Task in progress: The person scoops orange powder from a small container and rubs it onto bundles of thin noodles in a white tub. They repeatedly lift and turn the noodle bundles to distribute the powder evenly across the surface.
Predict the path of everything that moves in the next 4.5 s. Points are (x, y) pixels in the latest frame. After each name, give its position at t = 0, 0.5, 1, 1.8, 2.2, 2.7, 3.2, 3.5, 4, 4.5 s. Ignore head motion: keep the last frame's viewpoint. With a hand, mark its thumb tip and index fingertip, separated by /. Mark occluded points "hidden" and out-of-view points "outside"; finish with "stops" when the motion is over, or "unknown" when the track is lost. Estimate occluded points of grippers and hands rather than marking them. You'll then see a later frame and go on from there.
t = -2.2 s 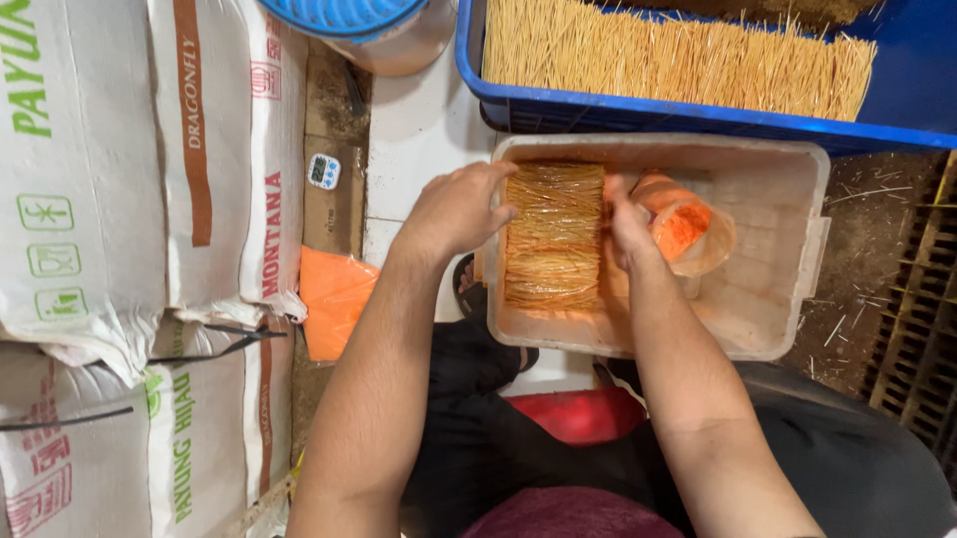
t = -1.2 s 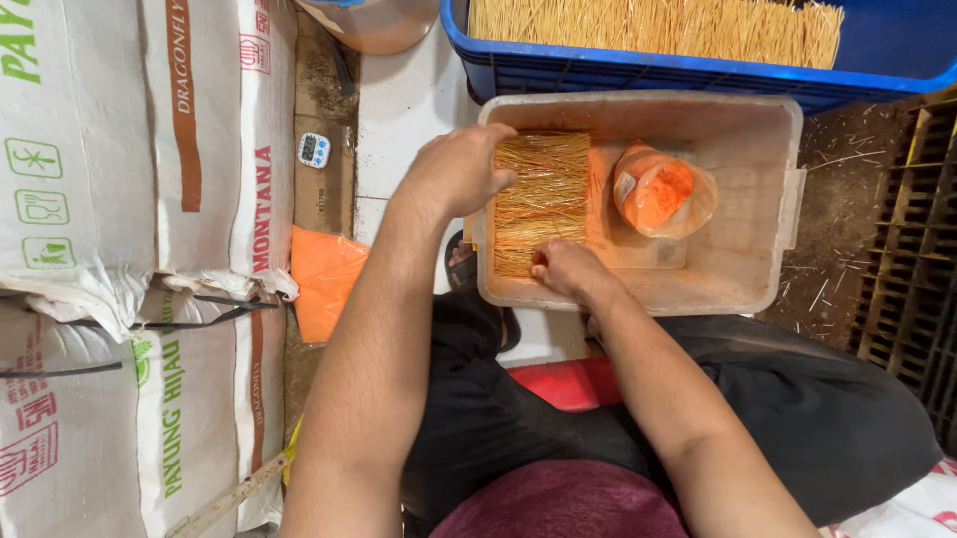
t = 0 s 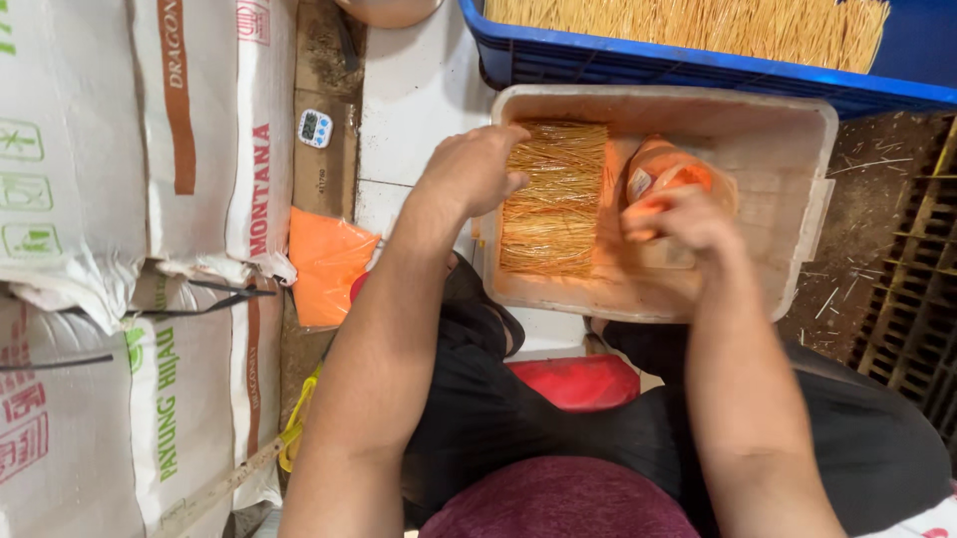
left hand: (523, 181)/(522, 133) (521, 208)/(524, 160) (526, 207)/(527, 160) (527, 218)/(526, 172) (527, 225)/(516, 188) (522, 221)/(516, 184) (522, 219)/(513, 183) (522, 221)/(515, 183) (518, 211)/(515, 163) (522, 206)/(518, 156)
right hand: (633, 223)/(634, 212) (593, 226)/(587, 222) (574, 238)/(579, 235) (553, 227)/(553, 217) (532, 229)/(527, 224) (521, 217)/(523, 210) (564, 209)/(568, 209) (550, 195)/(547, 183) (659, 199)/(670, 185) (670, 194)/(666, 178)

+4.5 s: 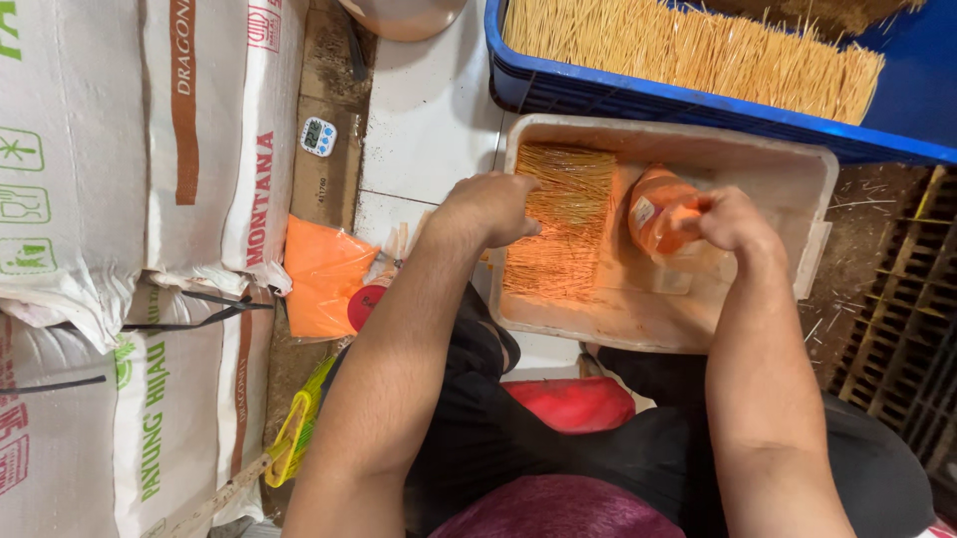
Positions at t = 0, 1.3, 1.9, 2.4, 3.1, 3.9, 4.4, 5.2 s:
left hand: (537, 233)/(534, 182) (542, 238)/(537, 203) (540, 237)/(536, 203) (540, 235)/(533, 202) (539, 234)/(536, 191) (533, 241)/(534, 195) (530, 248)/(526, 197) (532, 252)/(535, 206)
right hand: (672, 224)/(669, 207) (581, 187)/(587, 178) (557, 181)/(559, 169) (557, 170)/(558, 165) (618, 167)/(617, 161) (607, 219)/(609, 236) (602, 244)/(611, 260) (545, 290)/(559, 247)

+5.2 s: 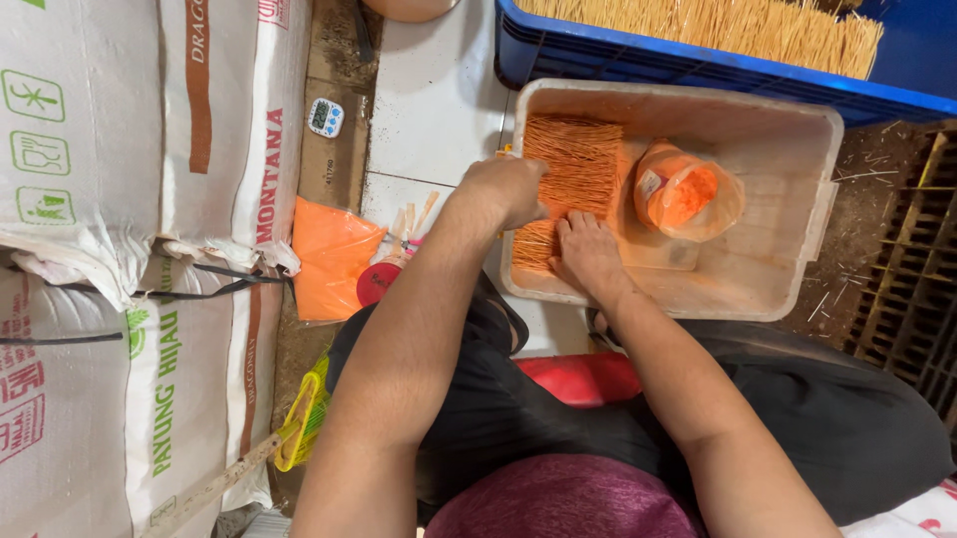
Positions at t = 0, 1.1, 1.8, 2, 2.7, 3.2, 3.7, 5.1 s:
right hand: (551, 262)/(564, 220) (543, 264)/(555, 217) (558, 249)/(561, 235) (542, 238)/(552, 225) (553, 257)/(551, 220) (554, 257)/(551, 229) (558, 231)/(559, 223) (564, 201)/(569, 182)

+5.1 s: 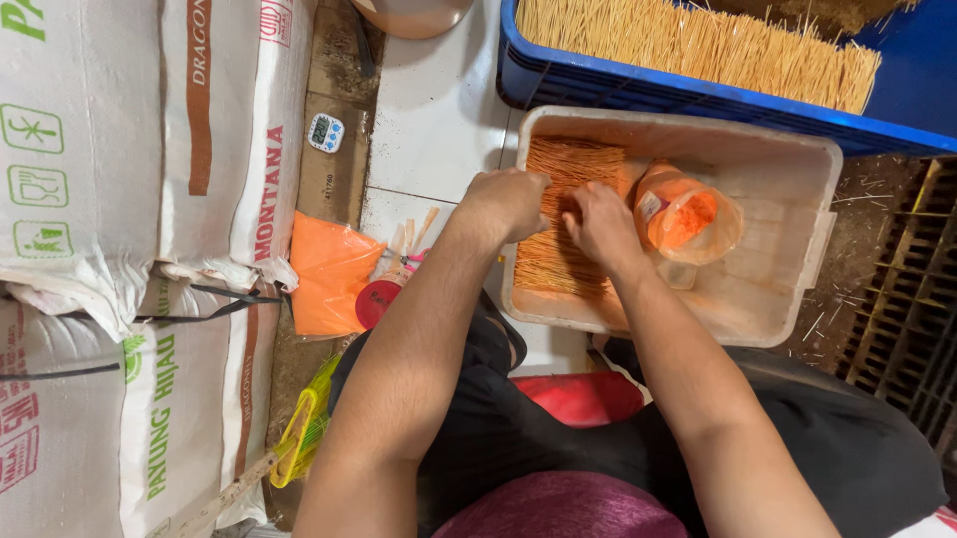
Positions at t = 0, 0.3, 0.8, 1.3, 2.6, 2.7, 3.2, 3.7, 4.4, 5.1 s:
right hand: (565, 220)/(570, 201) (571, 217)/(572, 183) (567, 220)/(573, 182) (561, 220)/(569, 188) (566, 249)/(566, 205) (568, 245)/(561, 203) (555, 228)/(563, 197) (583, 203)/(565, 173) (569, 205)/(574, 174) (573, 198)/(580, 169)

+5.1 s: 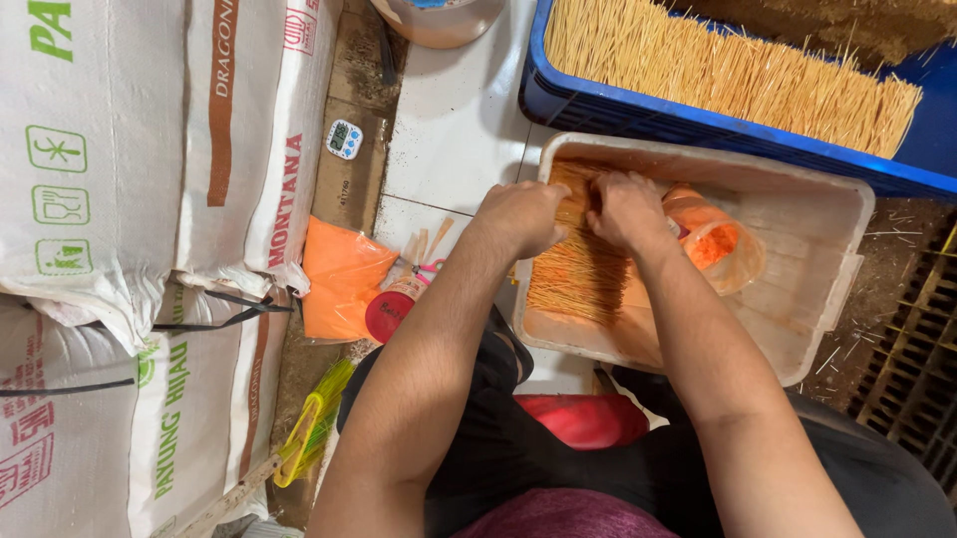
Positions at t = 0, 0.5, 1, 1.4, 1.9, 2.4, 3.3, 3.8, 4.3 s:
right hand: (591, 215)/(600, 186) (593, 218)/(592, 189) (586, 224)/(591, 171) (588, 221)/(595, 170) (585, 222)/(600, 164) (599, 211)/(596, 201) (602, 200)/(589, 186) (660, 181)/(644, 187) (654, 199)/(633, 195)

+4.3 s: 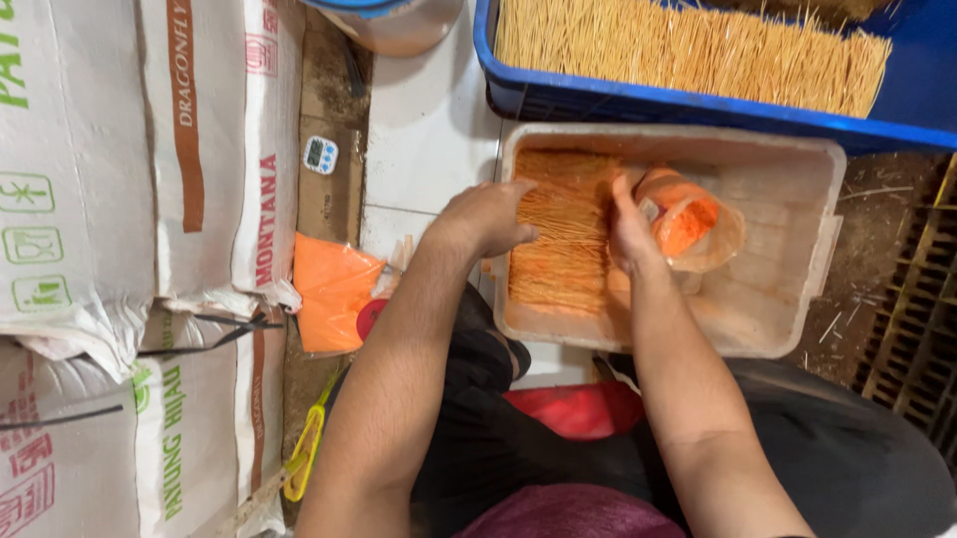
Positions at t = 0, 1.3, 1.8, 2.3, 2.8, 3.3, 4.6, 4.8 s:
left hand: (532, 237)/(528, 181) (513, 240)/(511, 174) (517, 243)/(511, 175) (516, 241)/(513, 173) (518, 232)/(518, 167) stops
right hand: (629, 182)/(611, 180) (611, 239)/(612, 245) (610, 225)/(615, 223) (622, 201)/(606, 208) (604, 197)/(622, 182) (557, 204)/(564, 187) (584, 179)/(584, 167) (616, 165)/(616, 163)

